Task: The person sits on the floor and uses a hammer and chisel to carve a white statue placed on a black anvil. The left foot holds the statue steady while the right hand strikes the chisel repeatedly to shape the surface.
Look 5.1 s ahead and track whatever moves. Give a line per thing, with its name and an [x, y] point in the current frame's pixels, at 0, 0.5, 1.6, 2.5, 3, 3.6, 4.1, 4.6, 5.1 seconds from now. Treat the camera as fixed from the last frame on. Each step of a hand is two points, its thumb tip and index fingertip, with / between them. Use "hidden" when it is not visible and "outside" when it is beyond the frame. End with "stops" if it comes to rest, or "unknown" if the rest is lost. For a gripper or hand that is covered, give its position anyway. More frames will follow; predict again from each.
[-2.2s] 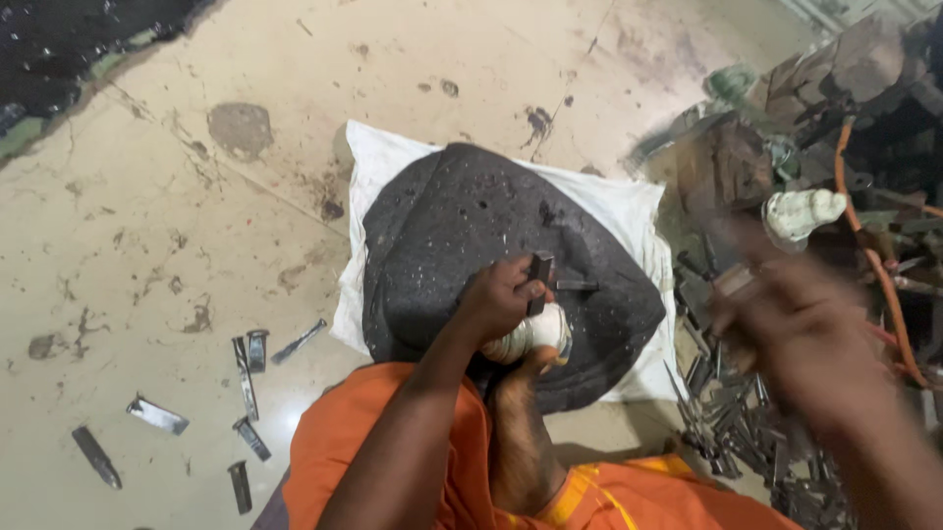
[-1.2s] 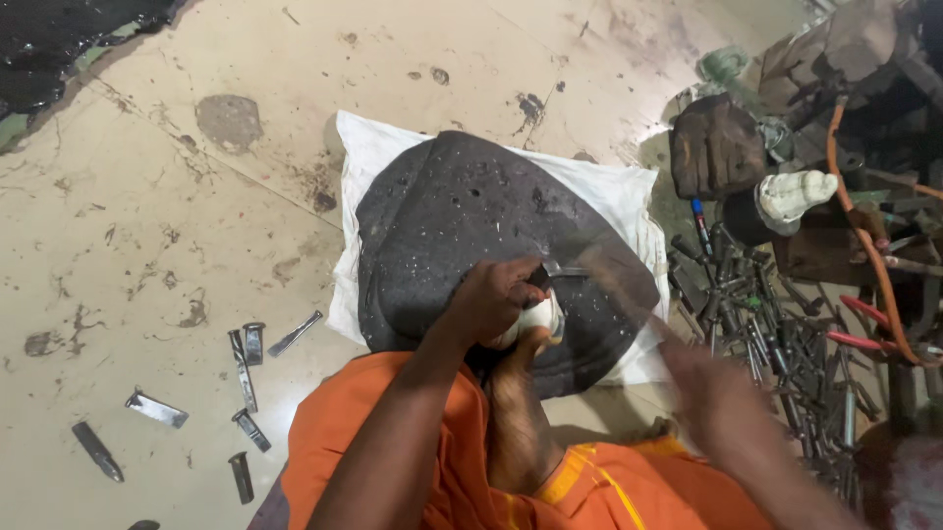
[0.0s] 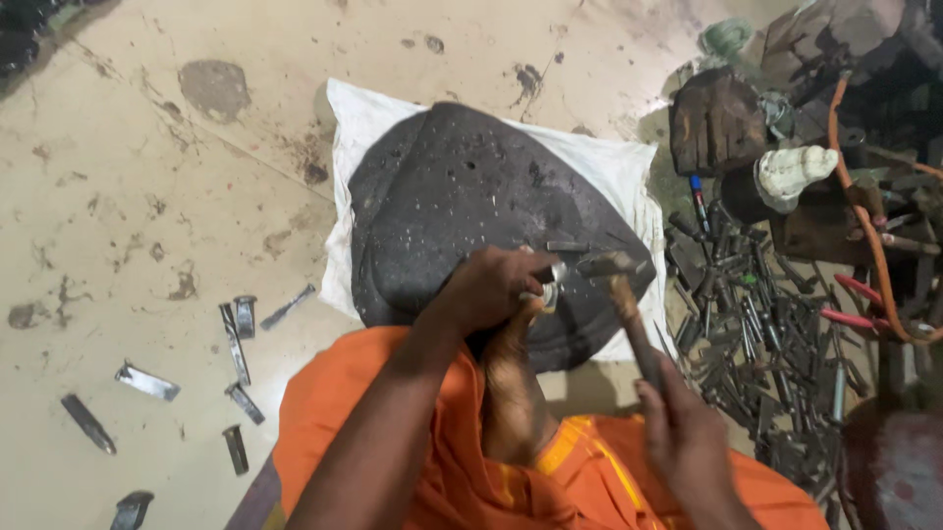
wooden-handled hammer: [632, 324] [773, 374] [670, 234] [860, 247] [835, 181] [841, 244] [828, 386] [636, 322] [715, 333]
dark steel chisel: [547, 274] [551, 294] [512, 238] [519, 233] [529, 232] [540, 242] [547, 254] [555, 272] [549, 287]
left hand: [548, 287]/[554, 259] [543, 304]/[557, 282] [513, 241]/[511, 233] [524, 239]/[522, 222] [529, 239]/[526, 217] [531, 243]/[537, 223] [547, 260]/[548, 238] [537, 288]/[560, 265] [530, 292]/[548, 275]
right hand: [655, 394]/[669, 362] [699, 412]/[718, 388] [710, 302]/[709, 266] [723, 271]/[717, 240] [703, 272]/[700, 264] [758, 313]/[752, 326] [690, 381]/[687, 338] [666, 391]/[676, 361] [682, 392]/[691, 375]

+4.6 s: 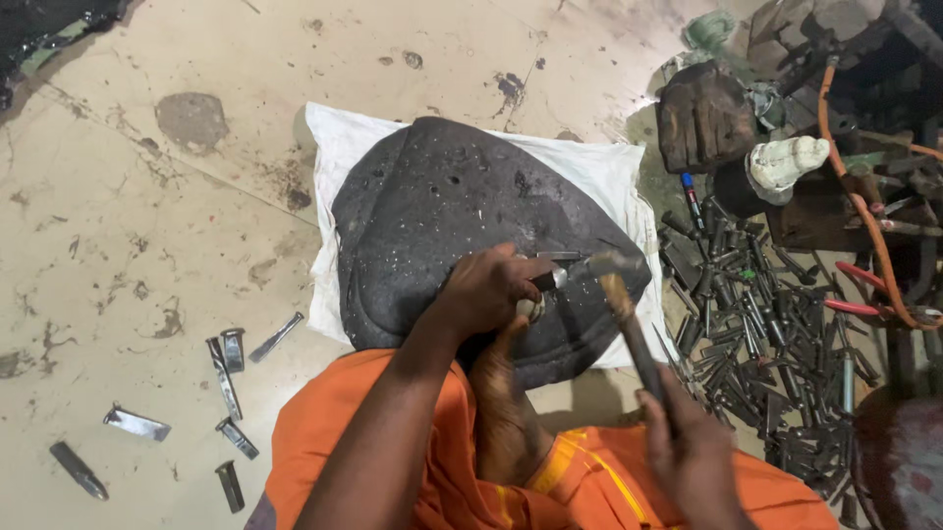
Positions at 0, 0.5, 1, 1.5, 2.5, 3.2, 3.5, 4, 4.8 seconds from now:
wooden-handled hammer: [631, 327] [711, 333] [560, 254] [549, 229] [591, 231] [817, 217] [852, 348] [669, 328] [622, 349]
dark steel chisel: [547, 280] [540, 297] [463, 232] [463, 245] [520, 251] [521, 258] [519, 265] [524, 273] [531, 294]
white statue with yellowish base: [507, 302] [507, 302] [502, 284] [514, 300] stops
left hand: [529, 298]/[551, 273] [522, 303]/[538, 285] [469, 238]/[455, 221] [472, 245]/[459, 233] [525, 256]/[526, 236] [519, 272]/[527, 261] [522, 272]/[527, 268] [523, 293]/[530, 280] [529, 309]/[530, 285]
right hand: [664, 396]/[673, 365] [681, 396]/[690, 378] [532, 303]/[550, 300] [537, 283]/[563, 280] [673, 254]/[659, 229] [687, 303]/[692, 276] [754, 333]/[767, 329] [664, 370]/[667, 323] [664, 415]/[681, 376]

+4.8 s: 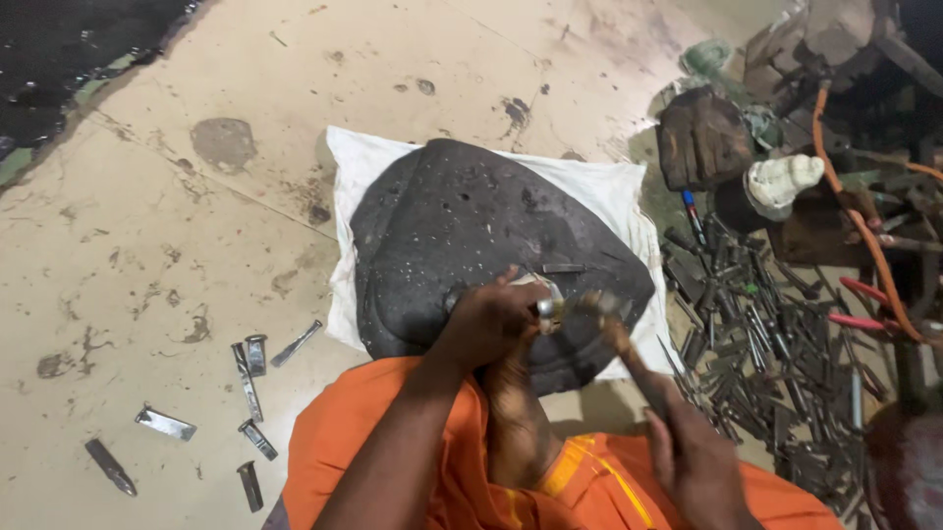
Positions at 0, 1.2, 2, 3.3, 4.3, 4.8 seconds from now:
wooden-handled hammer: [631, 361] [728, 323] [636, 371] [705, 307] [731, 296] [782, 214]
dark steel chisel: [541, 308] [548, 280] [549, 307] [547, 284] [513, 249] [525, 265]
left hand: [539, 322]/[540, 299] [545, 304]/[551, 277] [540, 323]/[560, 300] [550, 304]/[559, 285] [519, 250]/[520, 240] [528, 275]/[530, 261]
right hand: [673, 427]/[689, 387] [716, 387]/[720, 342] [674, 421]/[676, 389] [715, 382]/[728, 342] [725, 349]/[721, 319] [691, 297]/[688, 290]

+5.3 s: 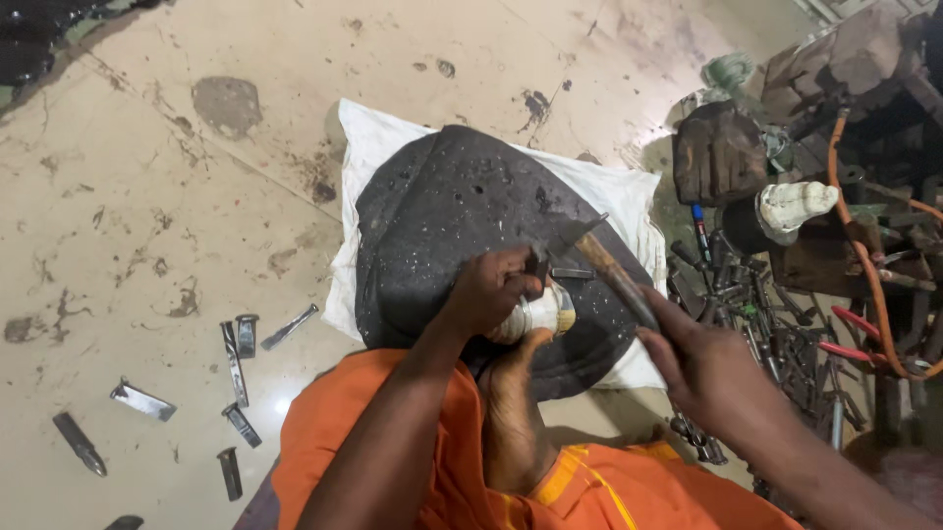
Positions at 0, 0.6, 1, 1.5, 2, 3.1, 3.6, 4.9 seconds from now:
wooden-handled hammer: [619, 283] [804, 406] [822, 435] [653, 355] [581, 288] [760, 190] [874, 324] [713, 334]
dark steel chisel: [535, 271] [537, 284] [540, 295] [526, 287] [476, 237] [525, 262] [529, 265] [541, 284]
white statue with yellowish base: [530, 312] [530, 312] [530, 312] [530, 312] [519, 289] [527, 310] stops
left hand: [534, 281]/[525, 276] [547, 294]/[540, 276] [540, 313]/[550, 294] [527, 299]/[533, 282] [486, 240]/[484, 235] [527, 272]/[531, 263] [531, 277]/[531, 269] [542, 299]/[547, 273]
right hand: [684, 320]/[691, 284] [726, 368]/[745, 342] [666, 390]/[677, 345] [653, 403]/[669, 377] [553, 308]/[556, 284] [725, 261]/[729, 258] [732, 290]/[734, 274] [666, 390]/[676, 352]

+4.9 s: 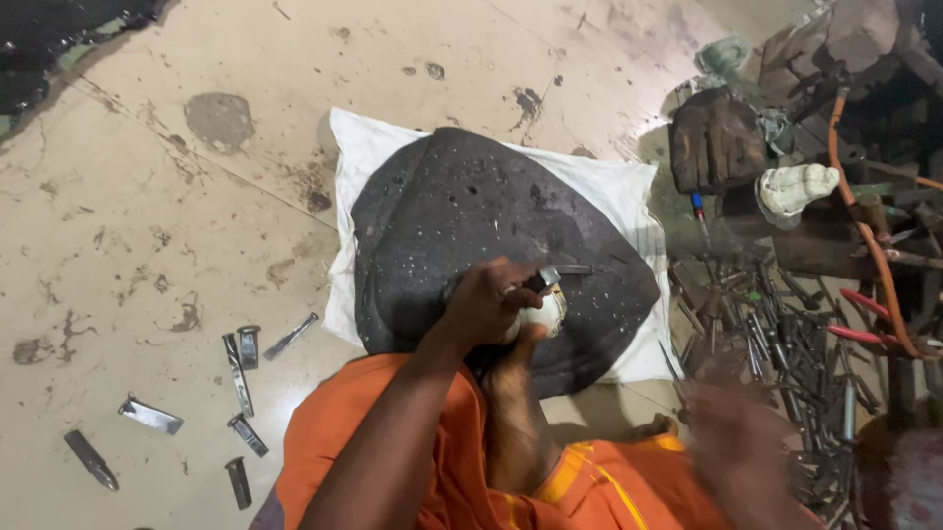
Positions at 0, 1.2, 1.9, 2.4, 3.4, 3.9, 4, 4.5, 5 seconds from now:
wooden-handled hammer: [715, 324] [680, 365] [878, 317] [777, 228] [749, 240] [654, 280] [833, 248] [856, 341] [626, 308]
dark steel chisel: [539, 281] [532, 303] [525, 256] [518, 257] [535, 254] [534, 261] [527, 256] [524, 265] [527, 270]
left hand: [540, 296]/[546, 270] [533, 313]/[544, 295] [530, 268]/[529, 258] [529, 265]/[522, 258] [533, 266]/[528, 247] [536, 269]/[520, 263] [528, 265]/[519, 249] [526, 282]/[523, 277] [532, 281]/[526, 271]
right hand: [669, 382]/[678, 344] [670, 424]/[684, 402] [772, 296]/[783, 240] [733, 301]/[732, 260] [723, 301]/[740, 298] [704, 343]/[715, 305] [746, 326]/[763, 290] [771, 325]/[765, 308] [693, 387]/[703, 354]

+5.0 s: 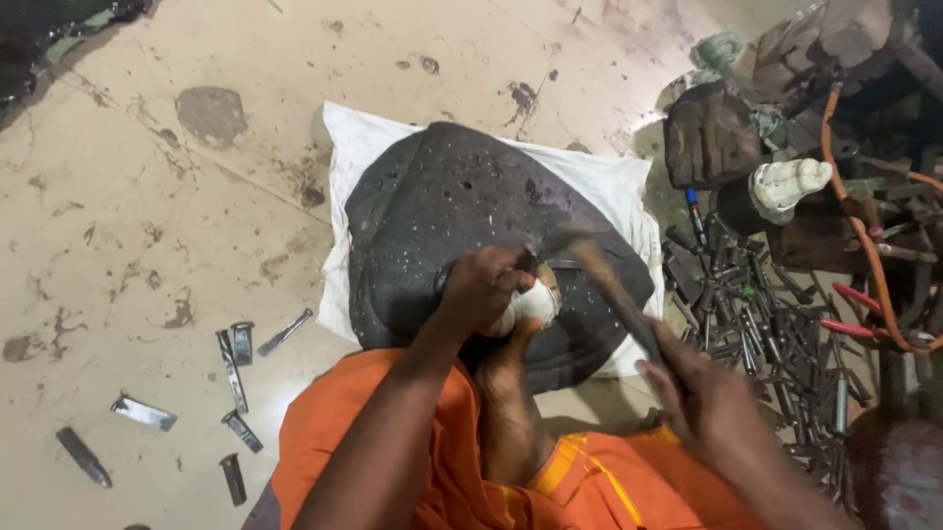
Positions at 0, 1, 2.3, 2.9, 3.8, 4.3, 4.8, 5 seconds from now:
wooden-handled hammer: [622, 302] [712, 338] [603, 243] [685, 155] [598, 279] [657, 289] [846, 391] [613, 329]
dark steel chisel: [523, 265] [478, 244] [470, 254] [505, 261] [517, 272] [516, 282] [519, 293] [524, 297]
left hand: [528, 276]/[522, 266] [493, 259]/[495, 250] [487, 257]/[485, 246] [509, 270]/[512, 257] [509, 281]/[511, 269] [523, 296]/[522, 280] [519, 302]/[528, 284] [525, 304]/[532, 290]
right hand: [688, 381]/[698, 348] [663, 380]/[662, 376] [618, 311]/[624, 276] [682, 241]/[666, 249] [652, 344]/[655, 298] [673, 372]/[683, 328] [725, 407]/[745, 363] [653, 413]/[662, 368]

